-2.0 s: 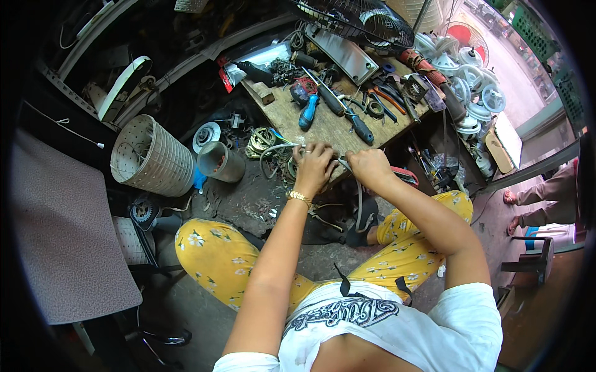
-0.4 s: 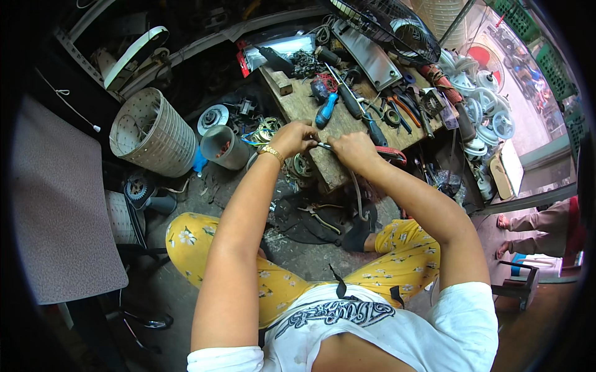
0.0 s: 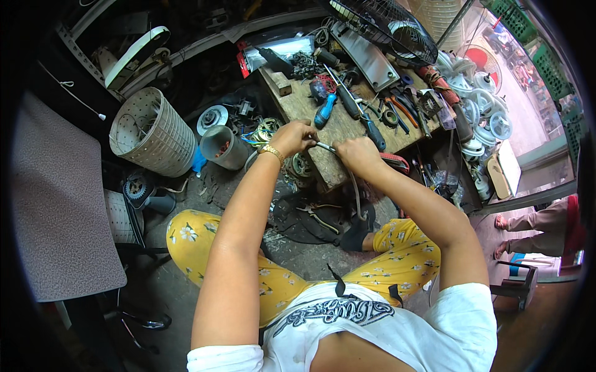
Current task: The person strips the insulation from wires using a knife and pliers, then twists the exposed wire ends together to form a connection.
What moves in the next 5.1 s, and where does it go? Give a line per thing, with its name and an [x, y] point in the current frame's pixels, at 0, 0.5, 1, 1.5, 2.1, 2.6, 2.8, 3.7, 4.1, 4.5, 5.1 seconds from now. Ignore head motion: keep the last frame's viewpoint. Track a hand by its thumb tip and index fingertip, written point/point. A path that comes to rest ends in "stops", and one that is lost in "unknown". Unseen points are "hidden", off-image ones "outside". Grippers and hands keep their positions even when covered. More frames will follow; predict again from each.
grey sheathed cable with coloured wires: [326, 147] [332, 149] [338, 156] [341, 160] [335, 160] [323, 167] [319, 183] [255, 199] [280, 239] [265, 201] [271, 192]
red and white utility knife: [369, 155] [375, 160] [377, 166] [380, 175] [369, 146] [354, 150] stops
left hand: [314, 144]/[314, 139] [320, 147]/[319, 140] [329, 152]/[326, 146] [328, 150]/[325, 146] [319, 156]/[316, 149] [321, 190]/[316, 185] [275, 176]/[284, 173] [232, 214]/[248, 229] [226, 252]/[240, 278] [182, 189]/[194, 185] [238, 198]/[254, 213]
right hand: [343, 151]/[343, 149] [349, 153]/[351, 154] [352, 156]/[352, 157] [358, 164]/[357, 163] [348, 131]/[352, 124] [327, 171]/[319, 159] [331, 193]/[322, 179] [265, 181]/[264, 183] [301, 176]/[294, 179] [279, 196]/[255, 205] [271, 183]/[265, 189]

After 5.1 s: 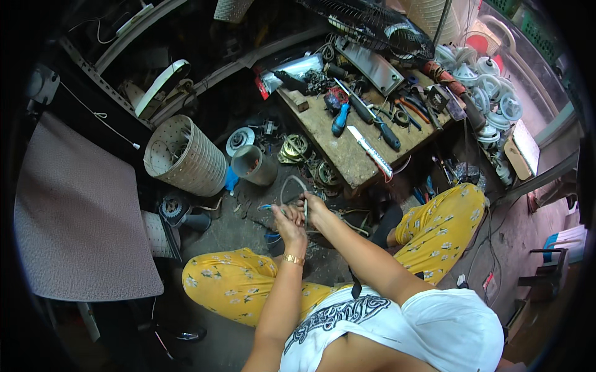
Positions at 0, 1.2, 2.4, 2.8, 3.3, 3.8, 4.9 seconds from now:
grey sheathed cable with coloured wires: [304, 197] [304, 195] [361, 170] [360, 167] [357, 161] [355, 158] [351, 154]
red and white utility knife: [371, 152] [371, 152] [371, 152] [371, 152] [377, 147] [385, 158] [381, 156]
left hand: [273, 203]/[288, 216] [250, 180]/[258, 175] [350, 156]/[335, 150] [365, 169]/[340, 148] [366, 169]/[339, 145] [367, 170]/[339, 146] [370, 172]/[338, 146]
right hand: [304, 190]/[298, 196] [317, 211]/[318, 205] [385, 198]/[383, 207] [393, 193]/[392, 198] [369, 144]/[374, 136] [365, 152]/[365, 147] [359, 150]/[359, 147]

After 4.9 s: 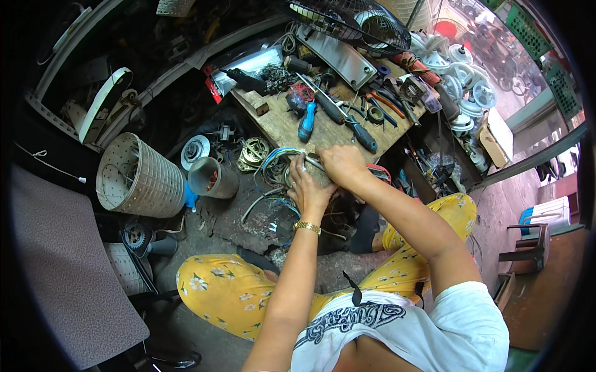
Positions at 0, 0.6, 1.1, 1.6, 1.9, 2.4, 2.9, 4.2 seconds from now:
red and white utility knife: [353, 165] [353, 164] [355, 166] [359, 170] [365, 174] [371, 178] [362, 171] [366, 169]
right hand: [326, 159]/[325, 155] [326, 159]/[324, 155] [330, 164]/[327, 158] [334, 170]/[329, 160] [338, 172]/[334, 163] [345, 175]/[342, 168] [334, 165]/[327, 155] [337, 166]/[338, 159]

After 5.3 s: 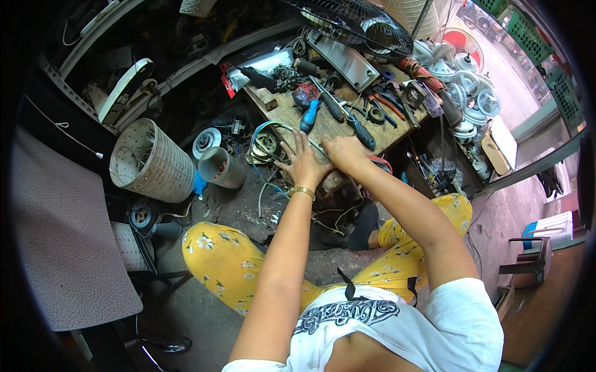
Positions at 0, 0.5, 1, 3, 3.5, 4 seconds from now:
red and white utility knife: [355, 154] [363, 162] [353, 152] [361, 159] [363, 160] [368, 166]
right hand: [329, 149]/[329, 145] [337, 156]/[337, 151] [327, 146]/[328, 144] [336, 161]/[335, 156] [337, 161]/[337, 158] [342, 164]/[343, 163]

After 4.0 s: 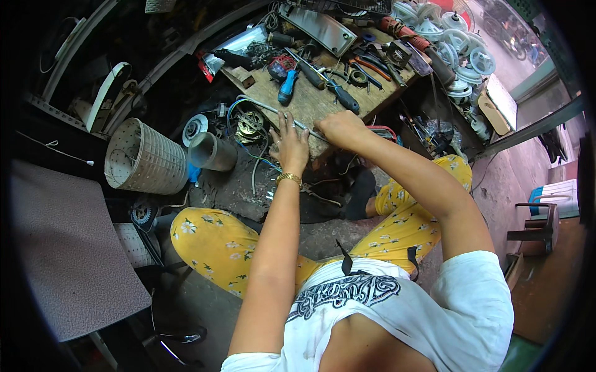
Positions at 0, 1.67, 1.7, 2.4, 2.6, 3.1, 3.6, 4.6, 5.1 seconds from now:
grey sheathed cable with coloured wires: [283, 115] [281, 125] [281, 125] [279, 125] [279, 125] [278, 125] [281, 129] [289, 138] [276, 127]
red and white utility knife: [354, 130] [359, 117] [360, 116] [345, 112] [344, 111] [344, 110] [348, 109] [320, 51] [324, 51]
left hand: [308, 131]/[288, 113] [303, 134]/[302, 129] stops
right hand: [326, 131]/[327, 130] [331, 129]/[328, 124] [333, 127]/[330, 122] [324, 125]/[319, 123] [324, 125]/[319, 122] [323, 127]/[315, 124] [330, 128]/[321, 126] [318, 57]/[319, 53] [382, 69]/[383, 69]

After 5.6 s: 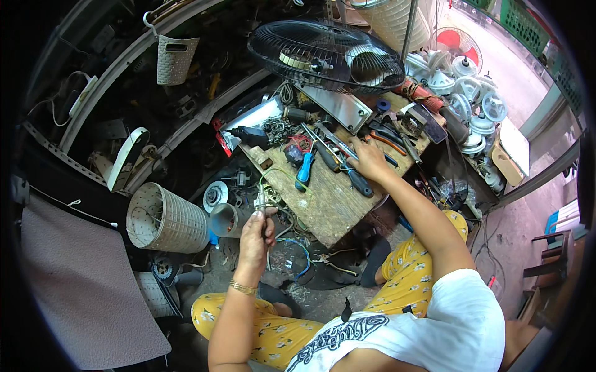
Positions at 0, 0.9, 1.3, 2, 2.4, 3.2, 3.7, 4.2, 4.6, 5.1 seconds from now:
grey sheathed cable with coloured wires: [262, 212] [278, 202] [281, 197] [289, 189] [300, 194] [316, 199] [316, 204] [321, 199] [314, 193] [313, 191]
dark teal-handled cutting pliers: [388, 134] [388, 134] [385, 135] [328, 199] [326, 204] [337, 204] [336, 208] [341, 201] [335, 203] [334, 207]
left hand: [260, 212]/[275, 211] [278, 208]/[290, 204] [282, 201]/[296, 200] [289, 192]/[295, 196] [301, 198]/[301, 201] [313, 206]/[311, 204] [313, 208]/[311, 207] [321, 203]/[316, 200] [314, 197]/[311, 201] [309, 191]/[314, 202]
right hand: [352, 160]/[353, 141] [350, 152]/[350, 144] [350, 131]/[352, 127] [329, 217]/[313, 205] [324, 216]/[314, 199] [321, 211]/[327, 206] [325, 211]/[328, 207] [326, 206]/[330, 202] [331, 216]/[322, 195] [337, 216]/[322, 194]

